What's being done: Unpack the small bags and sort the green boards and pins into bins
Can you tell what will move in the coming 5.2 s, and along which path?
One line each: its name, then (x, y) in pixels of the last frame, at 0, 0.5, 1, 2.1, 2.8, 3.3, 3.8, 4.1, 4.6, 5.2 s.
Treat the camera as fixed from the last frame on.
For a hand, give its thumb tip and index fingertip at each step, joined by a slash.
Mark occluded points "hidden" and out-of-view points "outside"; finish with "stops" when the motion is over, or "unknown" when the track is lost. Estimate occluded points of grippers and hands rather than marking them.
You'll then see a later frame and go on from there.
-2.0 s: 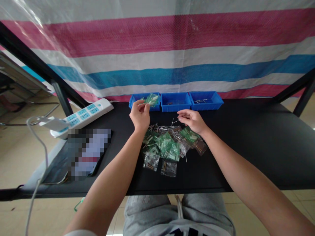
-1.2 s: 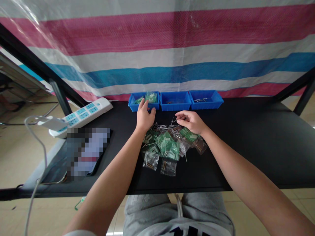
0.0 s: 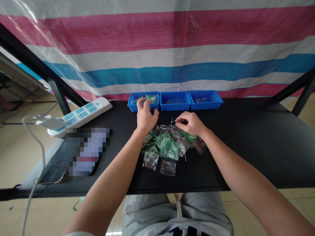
thin silver metal pin: hidden hidden (175, 121) (173, 115) (174, 116) (194, 101) (206, 99) hidden hidden hidden
left hand: (156, 110)/(153, 101) (163, 118)/(166, 118) (170, 123)/(169, 121) (170, 115)/(171, 118) (170, 116)/(170, 118) (168, 117)/(169, 112) (168, 118)/(170, 115) (170, 120)/(169, 119) (168, 122)/(169, 123) (171, 115)/(171, 116)
right hand: (176, 124)/(176, 125) (178, 121)/(172, 118) (180, 120)/(177, 122) (177, 115)/(176, 117) (177, 116)/(176, 119) (196, 104)/(195, 105) (211, 102)/(210, 102) (201, 100)/(200, 102) (181, 113)/(180, 115) (178, 113)/(179, 121)

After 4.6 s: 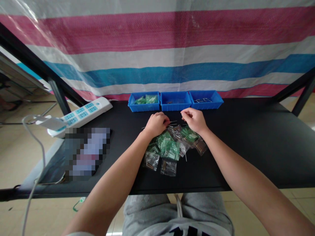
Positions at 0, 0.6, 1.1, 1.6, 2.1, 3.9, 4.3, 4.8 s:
thin silver metal pin: (172, 122) (175, 115) (175, 114) (175, 115) (206, 98) (206, 100) hidden hidden
left hand: (169, 122)/(169, 123) (171, 115)/(171, 116) (171, 115)/(171, 118) (170, 116)/(171, 113) (169, 117)/(170, 113) (166, 117)/(169, 116) (168, 121)/(170, 122) (169, 119)/(170, 120)
right hand: (182, 113)/(181, 115) (178, 113)/(179, 121) (177, 115)/(177, 116) (178, 114)/(180, 120) (206, 100)/(206, 103) (191, 105)/(195, 112) (179, 121)/(179, 123) (178, 119)/(180, 124)

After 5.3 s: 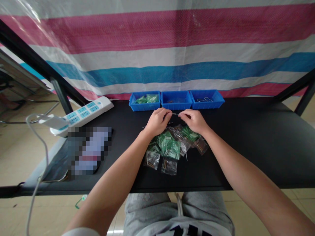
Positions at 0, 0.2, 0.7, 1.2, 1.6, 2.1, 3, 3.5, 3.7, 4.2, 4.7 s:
thin silver metal pin: (175, 114) (175, 116) (175, 115) (177, 111) (203, 98) (200, 100) hidden hidden hidden hidden hidden
thin silver metal pin: hidden hidden hidden hidden hidden (172, 123) (171, 123) (173, 118) (173, 117) (176, 117) (178, 113)
left hand: (171, 114)/(172, 115) (172, 114)/(171, 119) (171, 115)/(171, 115) (170, 115)/(171, 111) (169, 115)/(171, 113) (169, 117)/(171, 115) (170, 123)/(169, 124) (171, 119)/(172, 117) (171, 117)/(176, 112) (174, 117)/(173, 116) (174, 114)/(173, 114)
right hand: (179, 115)/(178, 120) (178, 116)/(176, 118) (179, 114)/(178, 120) (183, 111)/(182, 115) (204, 101)/(205, 103) (204, 99)/(204, 100) (182, 118)/(181, 120) (181, 119)/(179, 121) (179, 120)/(178, 123) (176, 119)/(175, 122) (181, 111)/(182, 117)

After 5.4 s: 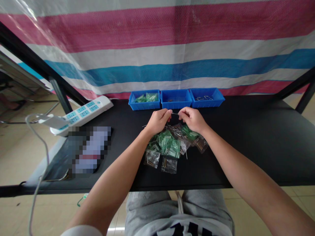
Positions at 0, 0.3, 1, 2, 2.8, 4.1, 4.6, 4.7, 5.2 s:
thin silver metal pin: (175, 113) (175, 112) (198, 97) hidden hidden hidden hidden hidden hidden
pile of small bags and pins: (172, 143) (172, 143) (172, 143) (172, 143) (172, 139) (168, 138) stops
left hand: (172, 110)/(170, 120) (171, 111)/(171, 116) (172, 114)/(170, 109) (145, 146)/(144, 114) (165, 155)/(164, 121) (157, 128)/(154, 125) (157, 128)/(157, 126) (157, 127)/(157, 126) (165, 127)/(163, 127)
right hand: (177, 112)/(179, 117) (178, 111)/(179, 118) (200, 98)/(201, 103) (202, 150)/(194, 114) (181, 155)/(178, 121) (179, 148)/(179, 120) (179, 144)/(179, 121) stops

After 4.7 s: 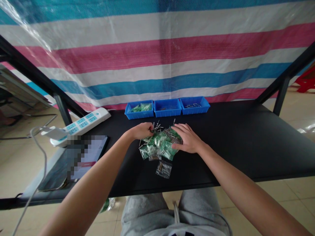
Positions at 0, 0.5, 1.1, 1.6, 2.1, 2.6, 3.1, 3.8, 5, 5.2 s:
pile of small bags and pins: (161, 143) (162, 143) (163, 145) (163, 148) (160, 136) stops
small green plastic bag: hidden hidden hidden hidden hidden hidden (175, 126) (175, 126) (167, 118) (165, 119)
left hand: (152, 134)/(151, 133) (158, 133)/(156, 134) (170, 142)/(171, 136) (164, 179)/(159, 136) (157, 154)/(160, 125) (151, 129)/(154, 117) (152, 116)/(151, 119) (156, 123)/(160, 121) (162, 119)/(164, 117) (159, 118)/(162, 117)
right hand: (171, 148)/(171, 128) (170, 149)/(171, 128) (171, 151)/(171, 128) (171, 163)/(165, 131) (161, 150)/(164, 127) (169, 143)/(170, 118) (179, 116)/(177, 117) (174, 130)/(173, 123) (170, 119)/(169, 118) (174, 123)/(168, 116)

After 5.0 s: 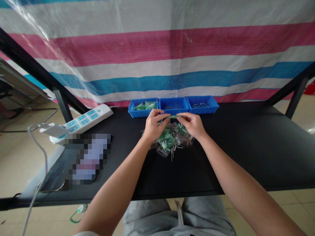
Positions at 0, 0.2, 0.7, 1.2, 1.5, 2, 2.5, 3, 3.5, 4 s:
small green plastic bag: (173, 117) (171, 119) (172, 119) (146, 103) (148, 103) stops
left hand: (168, 119)/(170, 116) (164, 117)/(168, 116) (168, 119)/(170, 117) (144, 108)/(142, 105) (143, 109)/(144, 103) (153, 113)/(151, 108) (158, 119)/(160, 120) (161, 122)/(163, 123) stops
right hand: (177, 119)/(176, 118) (181, 123)/(175, 115) (175, 121)/(175, 120) (183, 114)/(182, 116) (184, 114)/(182, 116) (183, 115)/(182, 118) (184, 119)/(181, 119) (181, 122)/(183, 121) (189, 122)/(190, 122) (187, 127)/(191, 127)

